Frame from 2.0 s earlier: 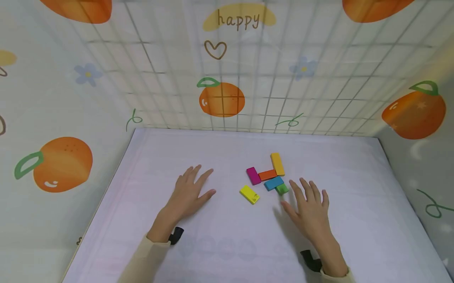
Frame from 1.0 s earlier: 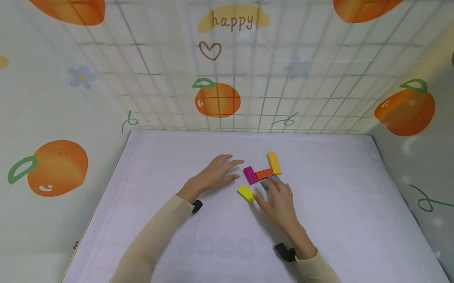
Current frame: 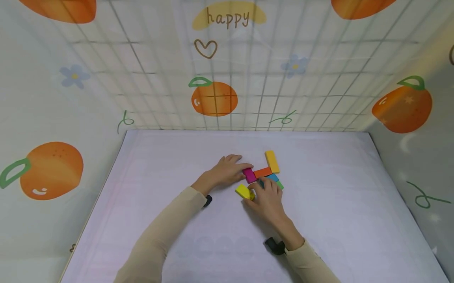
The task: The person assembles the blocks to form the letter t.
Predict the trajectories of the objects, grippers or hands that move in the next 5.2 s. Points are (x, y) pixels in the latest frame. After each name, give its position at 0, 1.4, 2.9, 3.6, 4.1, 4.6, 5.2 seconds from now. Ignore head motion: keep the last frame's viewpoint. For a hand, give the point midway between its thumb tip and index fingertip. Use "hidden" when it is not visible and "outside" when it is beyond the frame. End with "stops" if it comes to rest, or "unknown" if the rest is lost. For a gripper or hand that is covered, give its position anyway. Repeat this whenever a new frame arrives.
magenta block: (249, 175) (245, 176) (212, 179) stops
short bright yellow block: (245, 193) (247, 190) (242, 183) (239, 180) (236, 180) (232, 180) (230, 181)
left hand: (247, 172) (240, 173) (207, 179) (207, 181) stops
right hand: (245, 195) (248, 192) (243, 184) (240, 181) (237, 180) (232, 180) (230, 181)

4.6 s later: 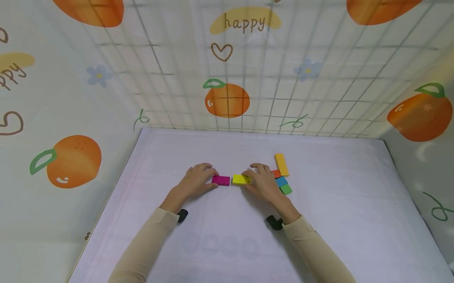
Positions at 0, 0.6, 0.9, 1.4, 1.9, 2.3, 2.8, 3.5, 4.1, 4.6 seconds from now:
right hand: (242, 180) (239, 181) (238, 182) (238, 182) (237, 182) (237, 182) (247, 181) (273, 183) (278, 184) (278, 185)

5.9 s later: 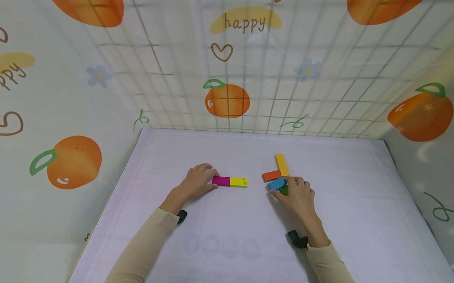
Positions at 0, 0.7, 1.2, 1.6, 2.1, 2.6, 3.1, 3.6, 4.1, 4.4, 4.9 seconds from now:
blue block: (277, 184) (268, 179) (259, 174) (251, 169) (238, 165) (233, 167) (230, 168) stops
right hand: (277, 185) (268, 181) (259, 175) (250, 170) (238, 167) (232, 167) stops

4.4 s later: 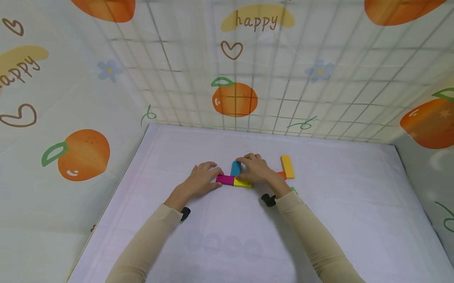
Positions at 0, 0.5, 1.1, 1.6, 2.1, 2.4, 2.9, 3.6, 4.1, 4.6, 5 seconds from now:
left hand: (221, 181) (221, 180) (221, 180) (221, 180) (221, 180) (225, 176) (232, 173) stops
right hand: (234, 169) (236, 169) (244, 182) (244, 183) (244, 183) (251, 179) (270, 180) (283, 179) (285, 175) (287, 169) (288, 166)

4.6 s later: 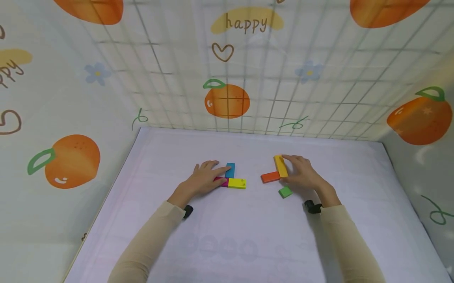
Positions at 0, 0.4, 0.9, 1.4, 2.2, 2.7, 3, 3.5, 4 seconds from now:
long golden-yellow block: (281, 166) (281, 166) (281, 166) (281, 166) (274, 171) (264, 181) (259, 184) (251, 189) (239, 192)
right hand: (280, 168) (281, 166) (280, 167) (281, 166) (273, 173) (262, 182) (258, 185) (250, 189) (238, 192)

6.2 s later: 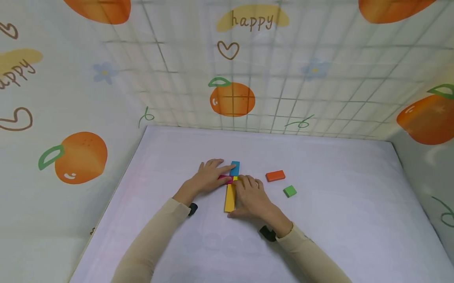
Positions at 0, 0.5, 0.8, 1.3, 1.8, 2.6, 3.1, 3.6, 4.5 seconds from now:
right hand: (228, 198) (230, 198) (229, 198) (229, 199) (235, 195) (259, 188) (273, 190) (284, 189) (289, 191)

